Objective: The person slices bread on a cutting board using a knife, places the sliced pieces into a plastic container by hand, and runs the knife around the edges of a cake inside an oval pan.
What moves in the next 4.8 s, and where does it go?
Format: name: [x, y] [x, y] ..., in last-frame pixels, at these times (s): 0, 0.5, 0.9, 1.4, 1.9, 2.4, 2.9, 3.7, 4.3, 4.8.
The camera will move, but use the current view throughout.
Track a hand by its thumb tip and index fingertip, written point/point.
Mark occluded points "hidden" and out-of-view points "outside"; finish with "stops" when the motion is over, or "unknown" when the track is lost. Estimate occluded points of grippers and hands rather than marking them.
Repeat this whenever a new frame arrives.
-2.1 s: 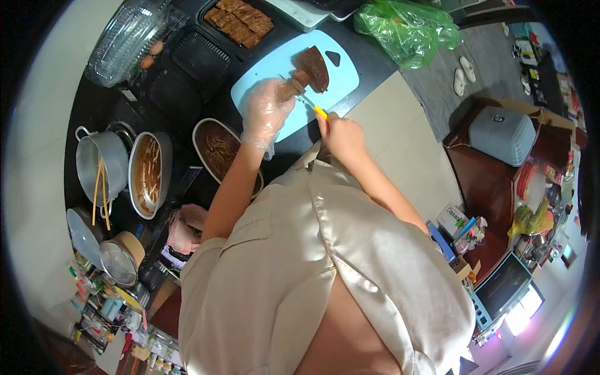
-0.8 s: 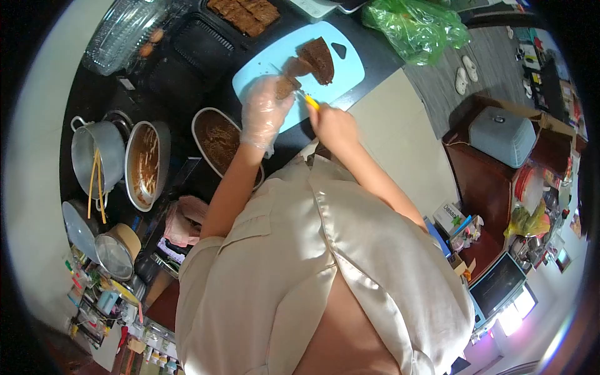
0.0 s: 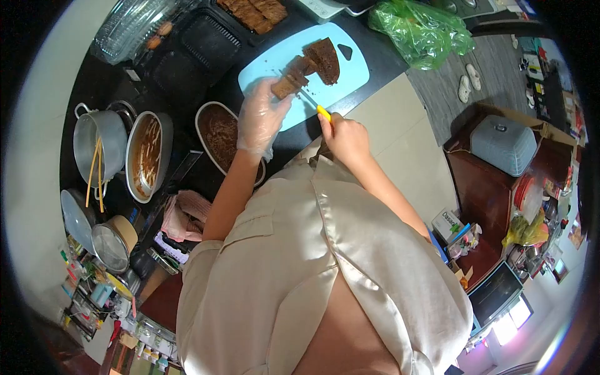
yellow-handled knife: [319, 108] [314, 107] [301, 97] [316, 112] [303, 103] [302, 107] [315, 120] [320, 119] [326, 110] [334, 112]
square brown bread piece: [281, 89] [284, 90] [284, 90] [279, 90] [280, 92] [281, 91] [277, 93] [264, 81] [265, 76] [261, 67]
left hand: [291, 99]/[278, 83] [291, 97]/[280, 80] [292, 99]/[281, 83] [290, 101]/[273, 83] [287, 101]/[275, 83] [286, 101]/[275, 85] [277, 103]/[263, 90] [245, 82]/[252, 75] [250, 66]/[259, 59] [221, 49]/[258, 48]
right hand: [321, 119]/[333, 129] [315, 117]/[327, 126] [303, 107]/[315, 116] [317, 121]/[329, 132] [304, 113]/[317, 121] [304, 120]/[316, 127] [316, 131]/[330, 137] [324, 130]/[336, 143] [332, 119]/[344, 142] [342, 119]/[347, 145]

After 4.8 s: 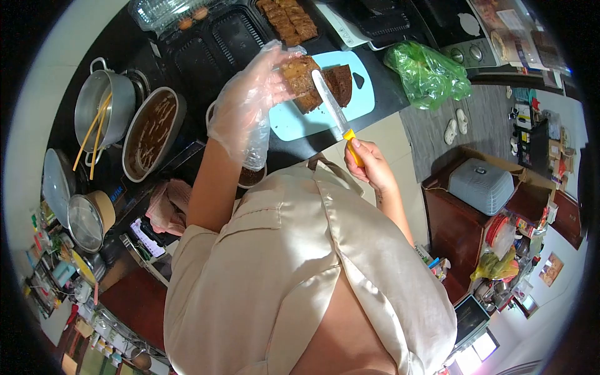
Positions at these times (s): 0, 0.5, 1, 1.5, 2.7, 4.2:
yellow-handled knife: [346, 131] [369, 126] [367, 113] [367, 116] [343, 132] [343, 132]
square brown bread piece: [299, 76] [312, 73] [266, 49] [235, 17] stops
brown bread slice: [305, 104] [305, 104] [305, 104] [305, 104] [304, 105] [243, 25]
left hand: [271, 48]/[297, 58] [309, 46]/[307, 53] [250, 47]/[254, 38] [236, 19]/[229, 13] [295, 97]/[291, 97] [309, 95]/[301, 95]
right hand: [353, 138]/[352, 162] [378, 135]/[370, 161] [375, 120]/[367, 144] [374, 124]/[366, 146] [347, 137]/[354, 158] [346, 141]/[354, 162]

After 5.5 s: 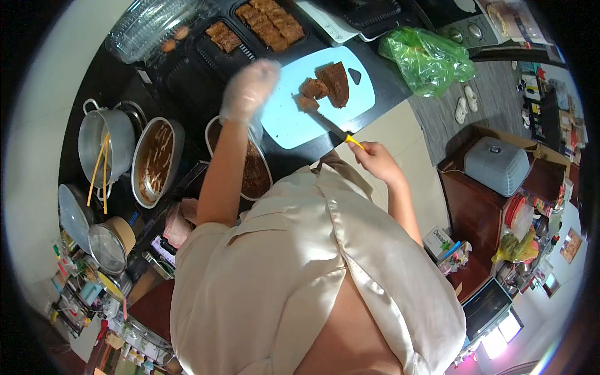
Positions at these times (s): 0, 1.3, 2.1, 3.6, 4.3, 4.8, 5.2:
yellow-handled knife: [345, 137] [357, 131] [354, 127] [358, 125] [376, 122] [354, 124] [349, 117]
large brown bread chunk: [335, 82] [335, 82] [335, 82] [335, 82] [339, 91] [318, 100] [323, 97]
small brown bread slice: [307, 102] [203, 40] stops
dark brown bread end piece: [314, 88] [314, 88] [317, 90] hidden [235, 75] stops
left hand: [278, 74]/[273, 73] [198, 37]/[192, 34] [317, 98]/[306, 91] [222, 66]/[220, 60] [335, 79]/[351, 73] [315, 101]/[307, 100] [330, 107]/[318, 90]
right hand: [351, 142]/[359, 161] [360, 137]/[368, 159] [356, 134]/[363, 155] [361, 132]/[367, 153] [377, 130]/[375, 151] [359, 133]/[358, 149] [351, 126]/[358, 137]

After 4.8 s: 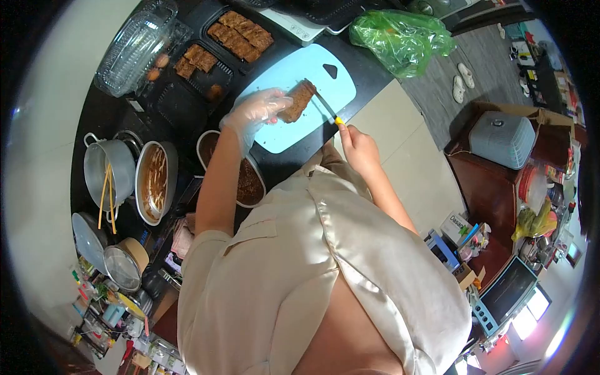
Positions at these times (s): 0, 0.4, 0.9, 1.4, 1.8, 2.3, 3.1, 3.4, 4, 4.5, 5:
yellow-handled knife: [336, 118] [330, 112] [333, 119] [314, 108] [333, 130] [306, 107] [318, 126] [313, 127] [316, 130] [314, 133] [306, 128]
left hand: [292, 102]/[286, 103] [308, 106]/[293, 91] [303, 105]/[292, 88] [303, 104]/[292, 89] [304, 111]/[289, 92] [299, 110]/[287, 96] [297, 118]/[283, 101] [294, 116]/[283, 101] [293, 123]/[277, 105] stops
right hand: [341, 126]/[344, 142] [333, 121]/[344, 130] [336, 129]/[346, 137] [313, 115]/[326, 124] [333, 136]/[344, 145] [311, 121]/[323, 128] [319, 135]/[331, 145] [313, 137]/[325, 147] [320, 140]/[331, 151] [314, 140]/[326, 147] [306, 137]/[318, 143]

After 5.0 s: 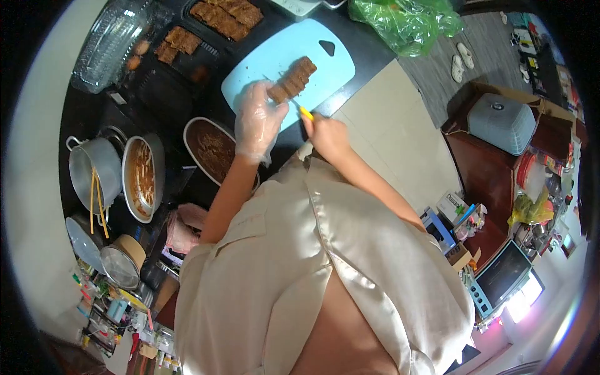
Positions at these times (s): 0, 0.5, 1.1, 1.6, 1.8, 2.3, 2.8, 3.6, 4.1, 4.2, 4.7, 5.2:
yellow-handled knife: [301, 109] [315, 119] [313, 121] [310, 118] [293, 102] [297, 110] [304, 118] [310, 114] [309, 112] [310, 111] [314, 111] [323, 115]
thin brown bread slice: hidden hidden hidden hidden hidden hidden [277, 102] [184, 42] [194, 45] [194, 44] [196, 52] [193, 52]
left hand: [285, 106]/[272, 89] [274, 99]/[267, 92] [275, 94]/[269, 92] [278, 94]/[271, 93] [281, 96]/[272, 94] [279, 95]/[269, 94] [268, 99]/[261, 93] [185, 44]/[179, 35] [187, 46]/[182, 39] [192, 44]/[186, 38] [191, 49]/[181, 51] [229, 58]/[222, 59]
right hand: [301, 119]/[315, 125] [318, 129]/[330, 140] [317, 132]/[328, 138] [313, 129]/[322, 133] [301, 116]/[311, 121] [301, 122]/[312, 127] [308, 131]/[320, 134] [315, 127]/[329, 136] [313, 125]/[326, 132] [315, 124]/[326, 130] [319, 125]/[330, 131] [326, 128]/[339, 138]

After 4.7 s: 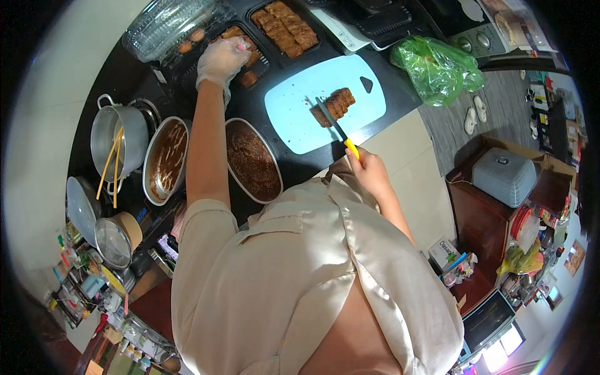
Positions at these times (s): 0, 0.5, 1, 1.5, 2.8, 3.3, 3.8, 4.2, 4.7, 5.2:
yellow-handled knife: [345, 139] [352, 144] [354, 145] [352, 144] [363, 146] [360, 144] [360, 144] [365, 145] [362, 145] hidden
thin brown bread slice: hidden [322, 115] [324, 118] [254, 62] [260, 63] stops
thin brown bread slice: hidden hidden hidden [324, 113] [328, 114] [276, 80] [226, 53] stops
left hand: [249, 52]/[237, 51] [284, 72]/[276, 71] [321, 115]/[315, 116] [254, 63]/[246, 57] [326, 124]/[320, 112] [258, 74]/[254, 75] [230, 62]/[229, 55] [296, 96]/[297, 83] [337, 123]/[333, 110] [255, 76]/[250, 71]
right hand: [347, 152]/[355, 160] [353, 157]/[361, 168] [355, 156]/[361, 167] [354, 155]/[359, 165] [365, 159]/[371, 171] [362, 157]/[366, 166] [362, 156]/[367, 168] [368, 155]/[373, 171] [364, 155]/[367, 168] unknown

